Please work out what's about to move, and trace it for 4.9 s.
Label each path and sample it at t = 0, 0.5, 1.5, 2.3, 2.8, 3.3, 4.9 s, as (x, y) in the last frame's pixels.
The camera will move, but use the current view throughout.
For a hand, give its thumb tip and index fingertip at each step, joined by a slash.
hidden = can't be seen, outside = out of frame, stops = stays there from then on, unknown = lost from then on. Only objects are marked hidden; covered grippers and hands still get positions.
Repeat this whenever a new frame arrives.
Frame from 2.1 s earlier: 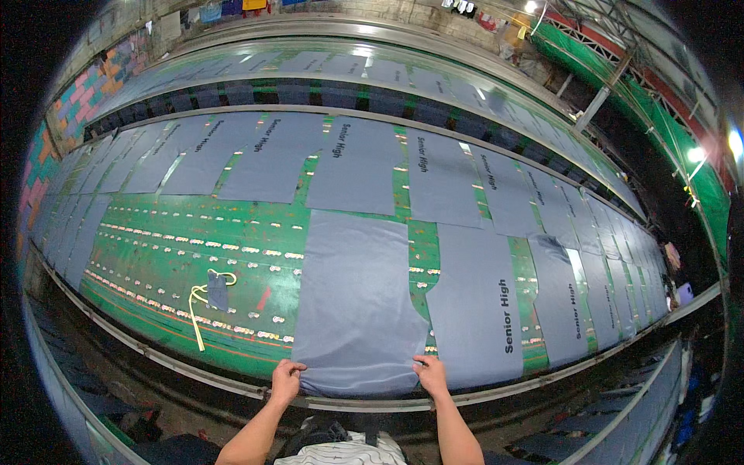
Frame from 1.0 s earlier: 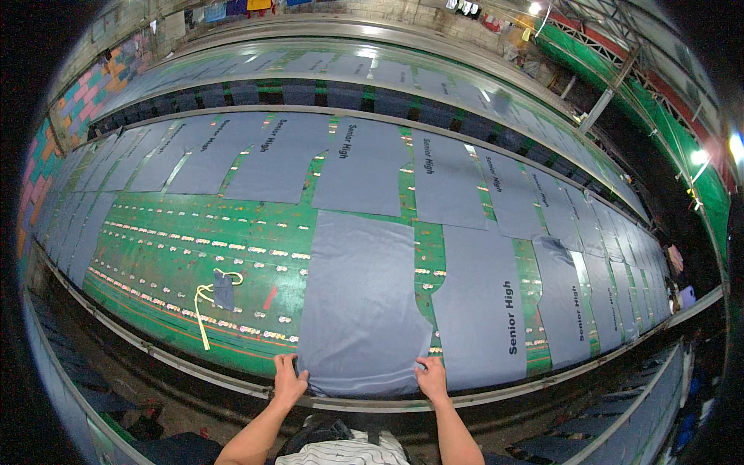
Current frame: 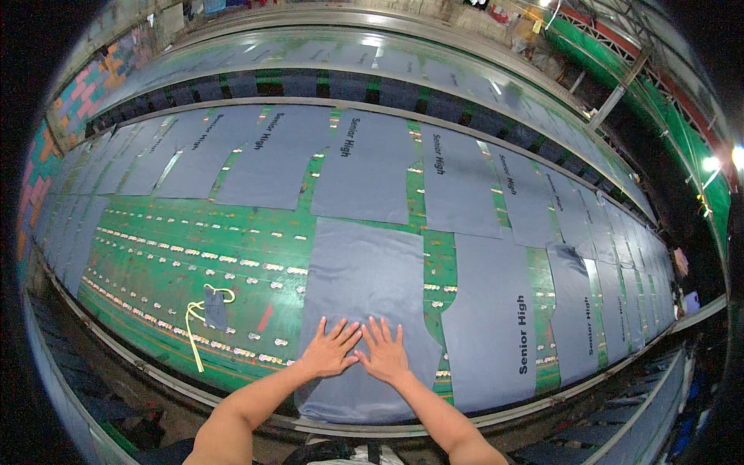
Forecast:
left hand: (358, 359)/(359, 331) (368, 288)/(367, 263) (329, 315)/(317, 291) (299, 383)/(290, 386) (305, 382)/(295, 369) (360, 327)/(360, 304) (301, 393)/(285, 377)
right hand: (357, 352)/(365, 326) (366, 283)/(372, 259) (399, 361)/(420, 343) (417, 388)/(424, 393) (418, 391)/(426, 395) (397, 376)/(407, 364) (420, 389)/(426, 391)

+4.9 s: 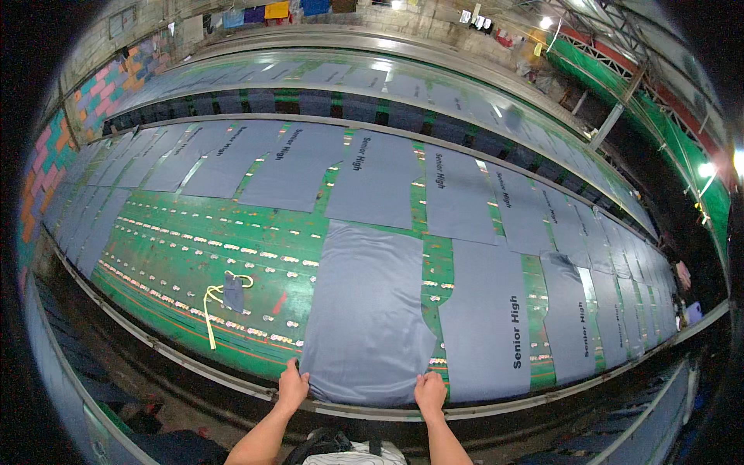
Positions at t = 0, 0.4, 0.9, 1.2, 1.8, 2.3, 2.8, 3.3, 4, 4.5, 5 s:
blue-gray shirt fabric panel: (487, 320) (487, 320) (487, 320) (487, 320) (487, 320) (481, 320) (483, 319) (487, 319) (485, 323) (544, 308) (481, 309)
left hand: (306, 375)/(292, 359) (306, 373)/(288, 353) (322, 368)/(317, 352) (346, 369)/(340, 346) (373, 362)/(362, 342) (437, 373)/(431, 355) (435, 386)/(423, 368) (454, 351)/(451, 342) (518, 316)/(516, 304) (551, 248)/(550, 221) (438, 276)/(439, 260)
right hand: (419, 377)/(424, 380) (420, 373)/(426, 377) (412, 374)/(419, 369) (395, 372)/(402, 363) (467, 375)/(472, 370) (512, 370)/(518, 368) (513, 376)/(517, 369) (513, 380)/(512, 375) (517, 395)/(516, 386) (557, 377)/(562, 340) (460, 379)/(458, 347)

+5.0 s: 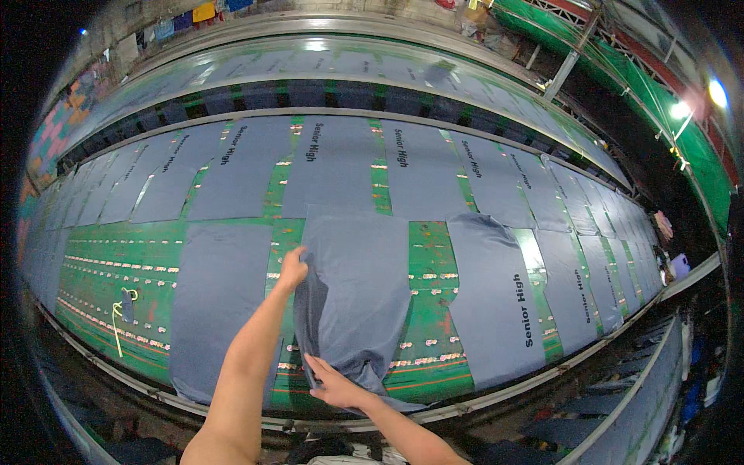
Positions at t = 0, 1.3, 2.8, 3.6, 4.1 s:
blue-gray shirt fabric panel: (355, 302) (355, 316) (358, 314) stops
left hand: (301, 267)/(305, 248) (328, 395)/(322, 394) (321, 399)/(315, 390) (311, 395)/(311, 378) (309, 393)/(310, 384)
right hand: (313, 390)/(309, 352) (401, 369)/(400, 364) (405, 384)/(399, 375) (407, 393)/(406, 375) (411, 388)/(417, 367)

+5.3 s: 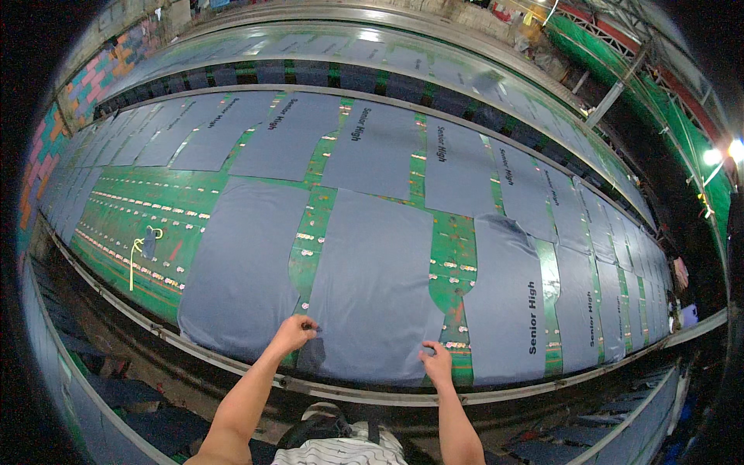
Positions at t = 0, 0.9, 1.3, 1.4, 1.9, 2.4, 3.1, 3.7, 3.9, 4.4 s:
left hand: (312, 338)/(313, 328) (327, 265)/(327, 252) (321, 256)/(321, 237) (321, 256)/(321, 237) (314, 295)/(312, 285) (299, 348)/(299, 340) (297, 347)/(298, 339) (326, 348)/(327, 335) (352, 359)/(361, 337) (373, 286)/(374, 263)
right hand: (419, 356)/(424, 344) (415, 295)/(420, 283) (411, 276)/(418, 259) (410, 277)/(418, 259) (422, 300)/(431, 284) (416, 363)/(423, 348) (416, 364)/(423, 349) (407, 354)/(411, 343) (368, 348)/(371, 332) (374, 280)/(380, 259)

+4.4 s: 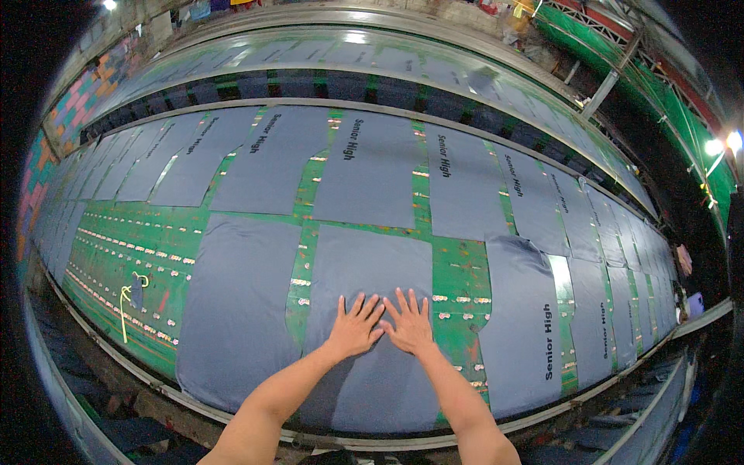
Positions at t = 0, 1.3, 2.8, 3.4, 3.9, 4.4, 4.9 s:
blue-gray shirt fabric panel: (522, 324) (522, 324) (522, 324) (516, 329) (514, 332) (521, 343) (536, 296)
left hand: (382, 331)/(380, 305) (347, 341)/(334, 317) (401, 390)/(398, 364) (526, 377)/(523, 356) (551, 351)/(555, 336) (553, 311)/(552, 298) (520, 250)/(521, 224)
right hand: (382, 324)/(387, 299) (397, 369)/(413, 347) (483, 388)/(497, 376) (543, 382)/(547, 382) (531, 406)/(530, 391) (553, 414)/(545, 394) (534, 390)/(537, 356)

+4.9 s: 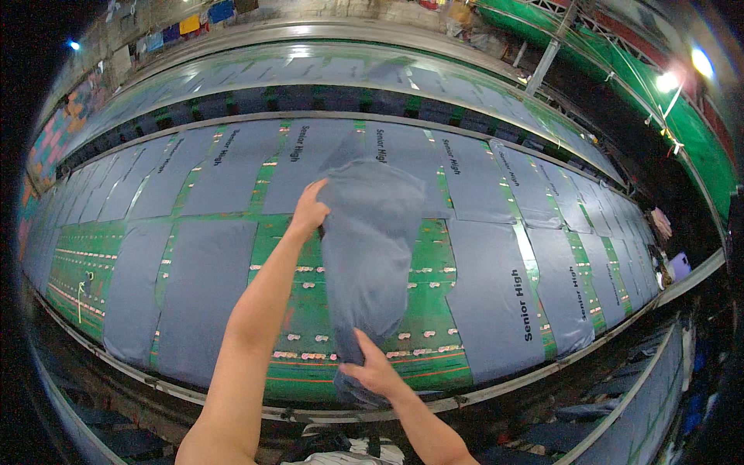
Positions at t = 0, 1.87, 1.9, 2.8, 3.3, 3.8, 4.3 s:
blue-gray shirt fabric panel: (370, 262) (337, 309) (336, 309) (343, 309) (340, 304) (332, 305) (331, 307)
left hand: (324, 210)/(326, 184) (321, 391)/(315, 377) (318, 390)/(313, 375) (290, 391)/(293, 384) (288, 376)/(288, 364) (280, 370)/(278, 355) (281, 352)/(280, 341)
right hand: (341, 368)/(351, 328) (362, 392)/(364, 372) (359, 395)/(360, 370) (382, 390)/(381, 384) (391, 365)/(395, 355) (392, 367)/(395, 355) (393, 353)/(397, 340)

